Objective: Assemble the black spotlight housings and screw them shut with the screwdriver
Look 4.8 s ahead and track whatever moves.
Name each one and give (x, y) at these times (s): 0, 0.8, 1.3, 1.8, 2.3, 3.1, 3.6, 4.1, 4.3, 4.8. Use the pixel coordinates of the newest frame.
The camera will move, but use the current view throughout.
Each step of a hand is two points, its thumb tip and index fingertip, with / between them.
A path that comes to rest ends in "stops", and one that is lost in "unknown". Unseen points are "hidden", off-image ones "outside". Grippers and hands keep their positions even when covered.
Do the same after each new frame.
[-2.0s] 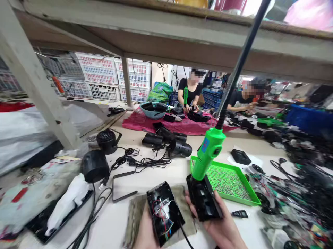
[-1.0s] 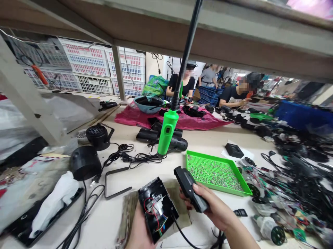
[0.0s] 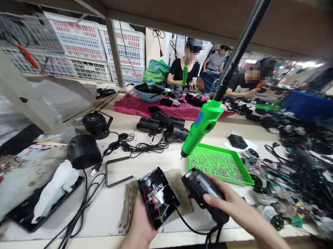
black spotlight housing cover: (205, 195) (214, 167) (197, 190) (182, 172) stops
left hand: (151, 184)/(162, 181) (150, 179)/(166, 180) (151, 182)/(163, 180) (150, 183)/(163, 180) (151, 184)/(162, 176) (150, 185)/(163, 179) (151, 184)/(165, 181) (151, 182)/(166, 180) (151, 181)/(166, 175) (152, 179)/(166, 180)
right hand: (205, 191)/(201, 174) (208, 168)/(220, 153) (194, 196)/(195, 171) (203, 175)/(201, 172) (218, 188)/(216, 188) (193, 161)/(193, 165) (195, 168)/(192, 168) (185, 158)/(181, 159) (185, 159)/(180, 159) (204, 173)/(199, 162)

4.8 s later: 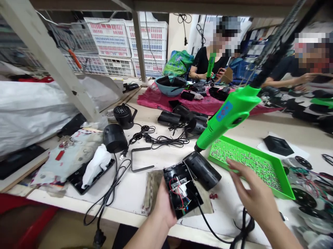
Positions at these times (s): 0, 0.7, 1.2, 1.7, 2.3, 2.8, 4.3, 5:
open black spotlight housing with wiring and cord: (182, 189) (180, 188) (182, 187) (182, 189) (181, 189) (182, 190) (189, 181) (184, 183)
left hand: (172, 172)/(186, 175) (172, 172)/(185, 173) (166, 168)/(184, 170) (167, 169)/(187, 171) (168, 168)/(186, 170) (168, 170)/(187, 171) (175, 188)/(178, 179) (182, 205)/(189, 194)
right hand: (231, 176)/(226, 164) (274, 225)/(272, 212) (246, 228)/(241, 217) (221, 237)/(215, 221) (207, 220)/(199, 204) (207, 212)/(199, 200) (198, 205)/(202, 183) (207, 215)/(200, 200)

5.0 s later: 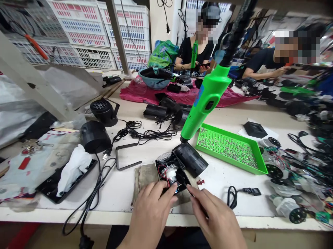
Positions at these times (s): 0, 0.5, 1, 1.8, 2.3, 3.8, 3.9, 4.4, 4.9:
left hand: (171, 196)/(178, 184) (166, 197)/(180, 186) (162, 195)/(176, 187) (162, 196)/(177, 186) (162, 195)/(177, 187) (170, 199)/(180, 188) (171, 199)/(181, 187) (173, 200)/(182, 189) (170, 197)/(181, 190)
right hand: (195, 200)/(187, 188) (181, 169)/(183, 170) (183, 171)/(184, 175) (182, 169)/(186, 176) (186, 170)/(183, 177) (193, 185)/(190, 185) (192, 185)/(190, 186) (189, 188)/(187, 191) (187, 193)/(184, 194)

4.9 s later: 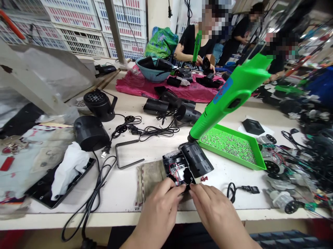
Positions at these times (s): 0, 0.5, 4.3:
white wiping cloth: (70, 167) (70, 167) (186, 156)
left hand: (176, 196)/(187, 189) (173, 197)/(181, 190) (166, 174)/(156, 156)
right hand: (196, 193)/(190, 193) (198, 186)/(194, 184) (192, 148)/(187, 153)

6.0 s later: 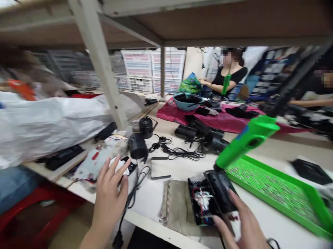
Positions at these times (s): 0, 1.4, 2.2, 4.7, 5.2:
open black spotlight housing with wiring and cord: hidden (204, 198) (205, 200) (197, 197) (200, 198)
black spotlight housing cover: (222, 190) (222, 190) (222, 190) (226, 189) (261, 219)
left hand: (130, 175)/(134, 162) (204, 209)/(188, 183) (206, 213)/(190, 182) (179, 188)/(195, 184) (179, 192)/(195, 183)

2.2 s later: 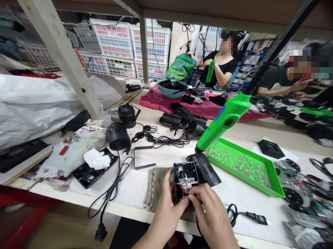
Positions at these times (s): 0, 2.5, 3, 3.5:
open black spotlight housing with wiring and cord: (187, 183) (178, 182) (182, 182) (179, 180)
black spotlight housing cover: (205, 169) (205, 171) (232, 191) hidden
left hand: (187, 194)/(173, 168) (161, 176)/(178, 169) (160, 179)/(177, 169) (159, 177)/(175, 166)
right hand: (193, 196)/(189, 197) (210, 182)/(216, 169) (231, 208)/(243, 181) unknown

